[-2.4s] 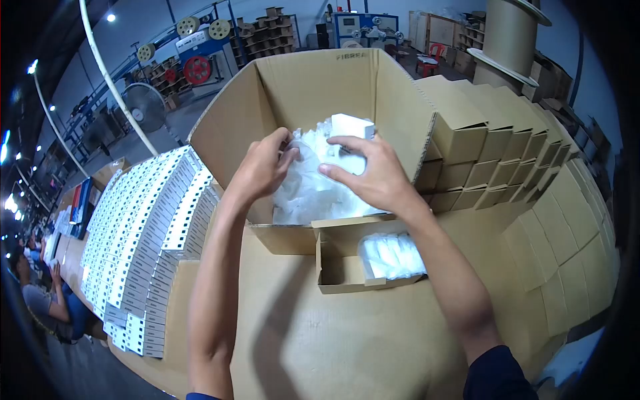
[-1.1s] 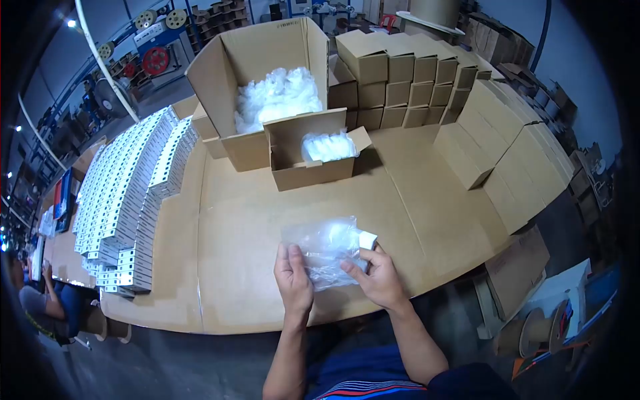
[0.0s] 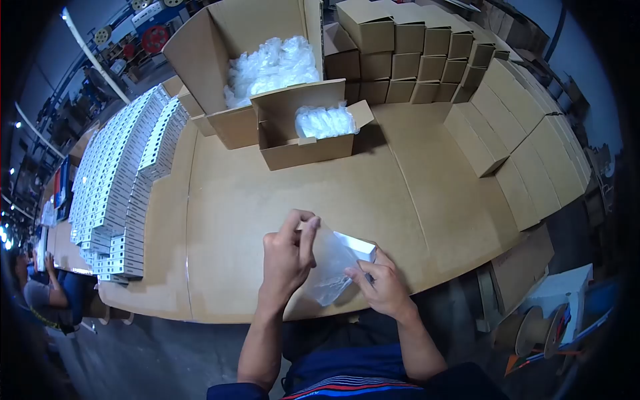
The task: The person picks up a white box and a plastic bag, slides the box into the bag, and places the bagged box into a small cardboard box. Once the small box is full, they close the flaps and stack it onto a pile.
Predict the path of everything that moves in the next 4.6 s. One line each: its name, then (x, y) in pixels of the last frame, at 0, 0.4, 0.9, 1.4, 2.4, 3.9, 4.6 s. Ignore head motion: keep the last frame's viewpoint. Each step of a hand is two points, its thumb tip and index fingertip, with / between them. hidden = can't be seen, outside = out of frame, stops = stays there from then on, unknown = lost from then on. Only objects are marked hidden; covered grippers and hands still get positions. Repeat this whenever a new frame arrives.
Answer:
white square box: (355, 249) (367, 245) (389, 213) (336, 246) (322, 251) (329, 254) (333, 262)
clear plastic bag: (328, 265) (328, 245) (333, 270) (333, 273) (324, 275) (325, 255) (327, 264)
left hand: (310, 221)/(311, 225) (340, 271)/(320, 241) (339, 279)/(316, 259) (338, 280)/(315, 256) (295, 260)/(305, 245) (306, 251)/(319, 254) (322, 269)/(312, 241)
right hand: (345, 273)/(354, 271) (348, 262)/(348, 258) (398, 230)/(417, 196) (341, 242)/(343, 219) (352, 250)/(349, 243) (341, 268)/(340, 257) (342, 270)/(346, 252)

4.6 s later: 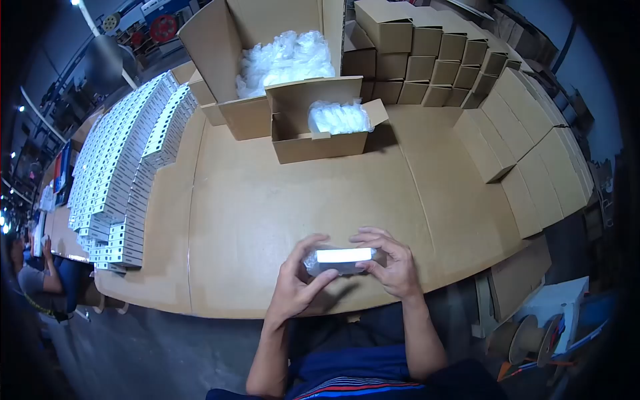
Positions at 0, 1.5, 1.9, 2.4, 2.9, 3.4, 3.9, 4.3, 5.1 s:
white square box: (343, 259) (307, 114) (312, 121) (307, 124) stops
clear plastic bag: (337, 261) (304, 115) (309, 121) stops
white square box: hidden hidden hidden hidden hidden hidden hidden (148, 158) (212, 84)
left hand: (334, 266)/(325, 237) (281, 176)/(274, 136) (286, 175)/(274, 138) (287, 175)/(271, 137) (285, 174)/(271, 136) (284, 171)/(266, 135) (165, 168)/(153, 153) (154, 171)/(145, 153) (200, 111)/(190, 110)
right hand: (353, 267)/(358, 250) (308, 128)/(311, 118) (312, 130)/(316, 127) (318, 153)/(316, 140) (318, 144)/(303, 131) (316, 144)/(302, 128) (203, 163)/(187, 143) (173, 150)/(157, 131) (227, 99)/(215, 102)

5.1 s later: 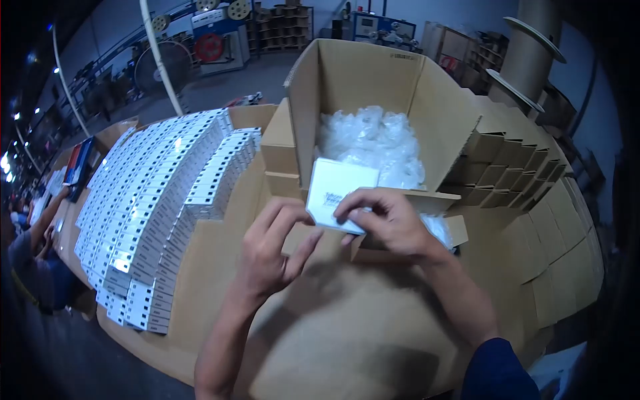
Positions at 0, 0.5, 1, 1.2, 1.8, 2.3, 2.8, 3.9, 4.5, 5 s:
white square box: (341, 195) (430, 116) (402, 111) (400, 112) (412, 106) (419, 98) (416, 112) (438, 358) (440, 364) (446, 365)
clear plastic bag: hidden (369, 123) (376, 119) (371, 123) (373, 120) (377, 110) (398, 154) (411, 375) (423, 391) (418, 375)
left hand: (318, 227)/(306, 223) (367, 133)/(363, 126) (375, 131)/(368, 126) (372, 131)/(360, 122) (360, 102)/(360, 111) (362, 99)/(358, 106) (386, 127)/(379, 139) (387, 371)/(386, 374) (425, 380)/(422, 377) (413, 379)/(400, 362)
right hand: (350, 214)/(333, 214) (420, 139)/(415, 116) (375, 118)/(381, 123) (384, 120)/(384, 122) (399, 119)/(399, 121) (403, 112)/(404, 113) (404, 145)/(401, 138) (425, 374)/(418, 372) (426, 382)/(426, 371) (432, 380)/(428, 378)

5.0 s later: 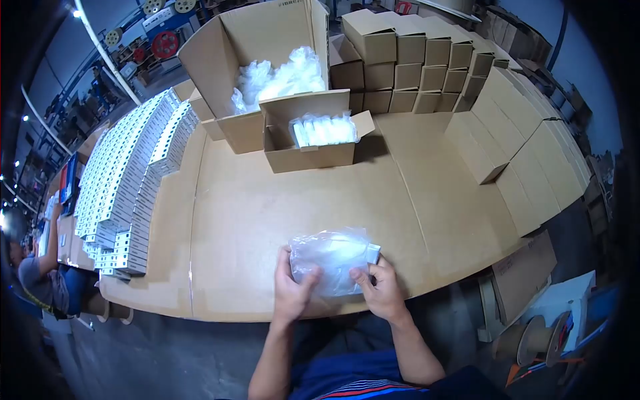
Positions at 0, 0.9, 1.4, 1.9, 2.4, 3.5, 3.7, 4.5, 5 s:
white square box: (364, 252) (377, 240) (340, 255) (338, 255) (318, 253) (343, 270) (339, 267) (333, 269) (337, 266)
clear plastic bag: (329, 262) (341, 283) (338, 289) (340, 288) (327, 281) (339, 268) (336, 264) stops
left hand: (316, 262)/(304, 245) (343, 292)/(329, 271) (340, 290)/(326, 269) (335, 287)/(330, 270) (297, 268)/(308, 255) (327, 269)/(328, 257) (313, 261)/(323, 258) (298, 253)/(312, 265) (323, 271)/(318, 246)
right hand: (350, 270)/(352, 273) (388, 263)/(382, 258) (348, 281)/(349, 266) (360, 252)/(344, 246) (353, 262)/(347, 253) (371, 248)/(374, 250) (357, 260)/(358, 239) (341, 278)/(338, 262) (346, 276)/(343, 258)

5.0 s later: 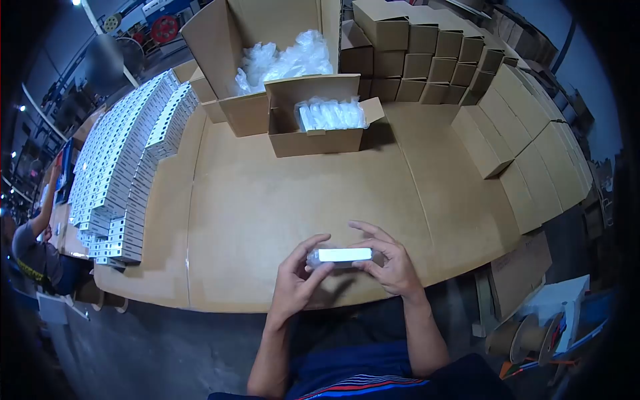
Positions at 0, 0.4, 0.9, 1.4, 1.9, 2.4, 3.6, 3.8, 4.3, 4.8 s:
white square box: (344, 256) (329, 247) (295, 186) (292, 104) (297, 116) stops
clear plastic bag: (339, 257) (324, 249) (293, 188) (289, 102) (294, 116) stops
white square box: hidden hidden hidden hidden hidden hidden (149, 147) (169, 135) (277, 27) (279, 21)
clear plastic bag: hidden hidden hidden hidden hidden hidden hidden hidden (257, 65) (258, 40)
left hand: (330, 261)/(325, 234) (322, 256)/(321, 241) (283, 194)/(279, 175) (276, 162)/(268, 130) (273, 157)/(267, 131) (256, 173)/(245, 137) (155, 162)/(150, 153) (174, 160)/(169, 150) (239, 70)/(250, 63) (250, 26)/(247, 27)
right hand: (353, 267)/(351, 248) (351, 256)/(347, 240) (321, 193)/(322, 179) (294, 119)/(296, 110) (298, 126)/(302, 123) (285, 144)/(299, 112) (163, 145)/(161, 129) (175, 139)/(169, 141) (274, 52)/(266, 41) (273, 37)/(279, 37)

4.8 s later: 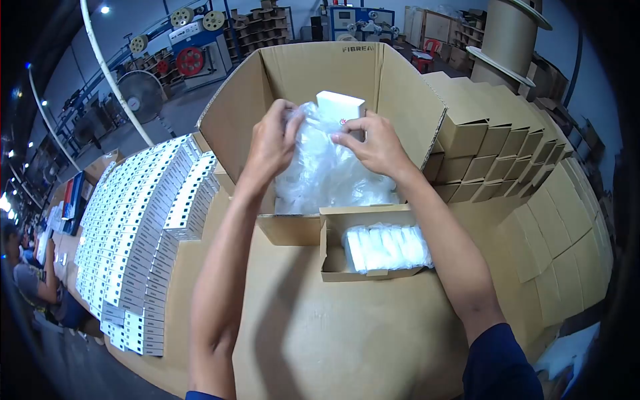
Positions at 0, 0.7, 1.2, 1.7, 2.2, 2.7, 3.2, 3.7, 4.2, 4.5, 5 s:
white square box: (341, 113) (376, 146) (411, 334) (412, 372) (411, 394) (407, 385) (409, 386) (401, 391) (410, 388) (405, 389) (416, 383)
clear plastic bag: (312, 140) (320, 165) (339, 352) (377, 399) outside outside outside outside outside outside (367, 397)
left hand: (302, 117)/(296, 115) (287, 144)/(291, 152) (292, 360)/(307, 357) outside outside outside outside/(357, 399) outside (367, 399)/(374, 390) (354, 392)/(349, 387) outside/(369, 390)
right hand: (334, 140)/(340, 137) (344, 183)/(363, 170) (405, 370)/(393, 342) (405, 389)/(393, 388) outside outside/(395, 397) outside/(400, 398) outside outside outside/(402, 399) (411, 398)/(407, 391)

